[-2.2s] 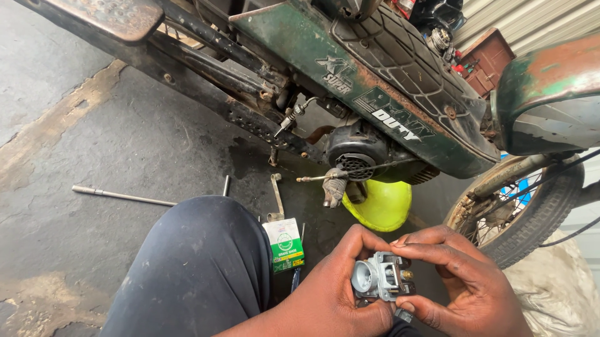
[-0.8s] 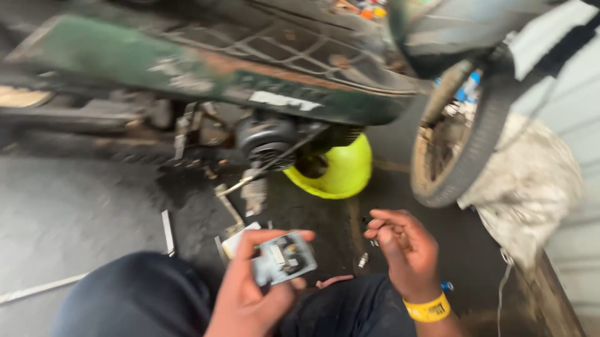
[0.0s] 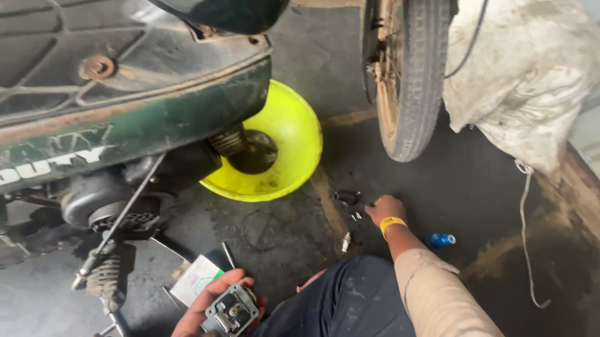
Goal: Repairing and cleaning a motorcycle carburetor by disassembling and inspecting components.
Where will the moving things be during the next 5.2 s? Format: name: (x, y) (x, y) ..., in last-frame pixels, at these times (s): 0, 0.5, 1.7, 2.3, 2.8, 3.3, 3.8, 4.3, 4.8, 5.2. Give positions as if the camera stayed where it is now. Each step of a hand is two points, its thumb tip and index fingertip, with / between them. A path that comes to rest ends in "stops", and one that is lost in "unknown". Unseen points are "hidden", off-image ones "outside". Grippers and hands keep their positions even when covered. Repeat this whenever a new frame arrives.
grey metal carburetor body: (231, 312) (229, 308) (220, 333) (216, 325) (212, 327) (209, 318) (211, 314) (214, 311) stops
thin metal float pin: hidden hidden (220, 332) outside outside (220, 332) (215, 333) (235, 320) stops
left hand: (215, 307)/(232, 278) (196, 310)/(234, 279) (195, 320)/(227, 297) (194, 322)/(224, 295) (193, 326)/(216, 295) (199, 325)/(205, 290) (205, 324)/(208, 287) (220, 328)/(210, 287) (210, 316)/(212, 289) (215, 327)/(209, 286)
right hand: (366, 207)/(374, 209) (361, 226)/(373, 218) outside/(234, 328) outside outside outside/(231, 335) outside/(230, 332) (245, 324)/(240, 327) (239, 327)/(239, 323) (244, 321)/(240, 324)

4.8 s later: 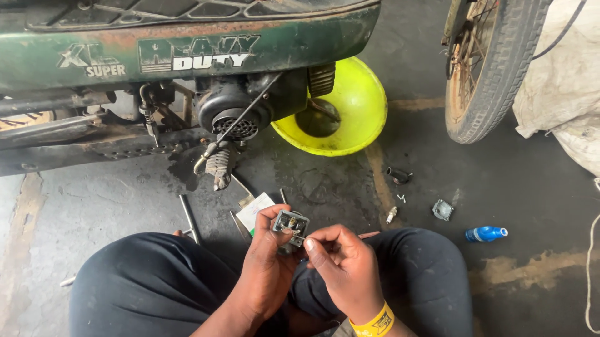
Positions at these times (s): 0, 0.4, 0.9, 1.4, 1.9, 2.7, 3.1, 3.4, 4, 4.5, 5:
grey metal carburetor body: (291, 228) (290, 227) (288, 225) (292, 230) (293, 230) (295, 231) (294, 231) (294, 229) (295, 233) (295, 248) (289, 247)
left hand: (287, 230)/(287, 212) (289, 240)/(285, 208) (289, 236)/(285, 209) (278, 237)/(286, 209) (276, 231)/(288, 211) (283, 231)/(291, 211) (284, 234)/(289, 209) (284, 244)/(286, 213) (283, 244)/(289, 210) (283, 278)/(305, 251) (277, 261)/(291, 228)
right hand: (309, 246)/(307, 244) (312, 243)/(307, 246) (307, 242)/(304, 244) (312, 247)/(307, 240) (312, 250)/(310, 242) (307, 245)/(315, 239) (308, 242)/(314, 238) (308, 240)/(319, 241) (306, 246)/(319, 248) (322, 244)/(300, 224) (316, 252)/(292, 226)

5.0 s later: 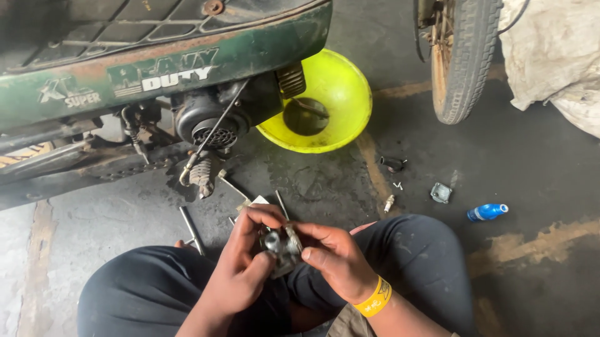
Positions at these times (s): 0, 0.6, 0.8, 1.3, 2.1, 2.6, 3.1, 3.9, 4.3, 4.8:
square metal float bowl: (441, 193) (441, 193) (441, 193) (441, 193) (441, 193) hidden hidden (347, 276) (351, 199) (317, 224)
left hand: (270, 262)/(279, 229) (265, 236)/(261, 226) (265, 238)/(262, 226) (263, 238)/(260, 225) (262, 244)/(276, 226) (262, 229)/(269, 220) (266, 223)/(272, 219) (256, 241)/(265, 224) (265, 236)/(281, 225) (266, 231)/(275, 228)
right hand: (308, 250)/(285, 227) (294, 259)/(276, 226) (294, 256)/(279, 226) (296, 256)/(277, 227) (306, 230)/(293, 227) (424, 162)/(443, 152) (400, 198)/(402, 187) (330, 266)/(333, 233) (349, 209)/(341, 187) (341, 209)/(311, 199)

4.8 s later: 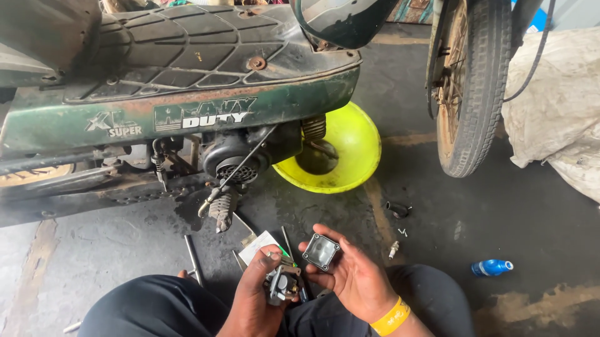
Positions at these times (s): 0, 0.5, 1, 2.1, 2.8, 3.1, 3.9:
grey metal carburetor body: (283, 281) (281, 272) (283, 269) (289, 274) (270, 253) (260, 241) (279, 266)
square metal float bowl: (321, 252) (321, 247) (306, 267) (303, 270) (279, 247) (267, 233) (286, 254)
left hand: (272, 254)/(279, 253) (271, 248)/(284, 256) (275, 249)/(284, 260) (285, 250)/(295, 254) (269, 247)/(259, 239) (250, 234)/(247, 228) (276, 247)/(277, 248)
right hand: (344, 239)/(316, 228) (326, 263)/(323, 232) (317, 282)/(305, 256) (315, 278)/(296, 261) (391, 235)/(399, 230) (398, 231)/(401, 228) (297, 265)/(296, 253)

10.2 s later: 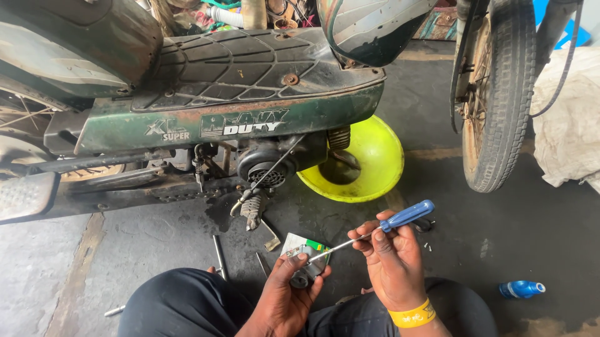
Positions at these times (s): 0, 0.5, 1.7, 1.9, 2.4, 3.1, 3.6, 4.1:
blue-handled screwdriver: (374, 232) (373, 231) (374, 229) (376, 240) (376, 235) (373, 227) (374, 234) (453, 230)
left hand: (303, 255)/(303, 251) (304, 255)/(306, 252) (304, 251)/(310, 251) (302, 252)/(309, 250) (306, 254)/(308, 252) (305, 252)/(315, 252) (304, 251)/(314, 251) (308, 268)/(302, 250)
right hand: (379, 233)/(378, 216) (374, 234)/(373, 221) (351, 243)/(351, 232) (354, 242)/(352, 229) (346, 244)/(350, 239) (348, 242)/(346, 235) (341, 246)/(343, 241) (411, 230)/(409, 218)

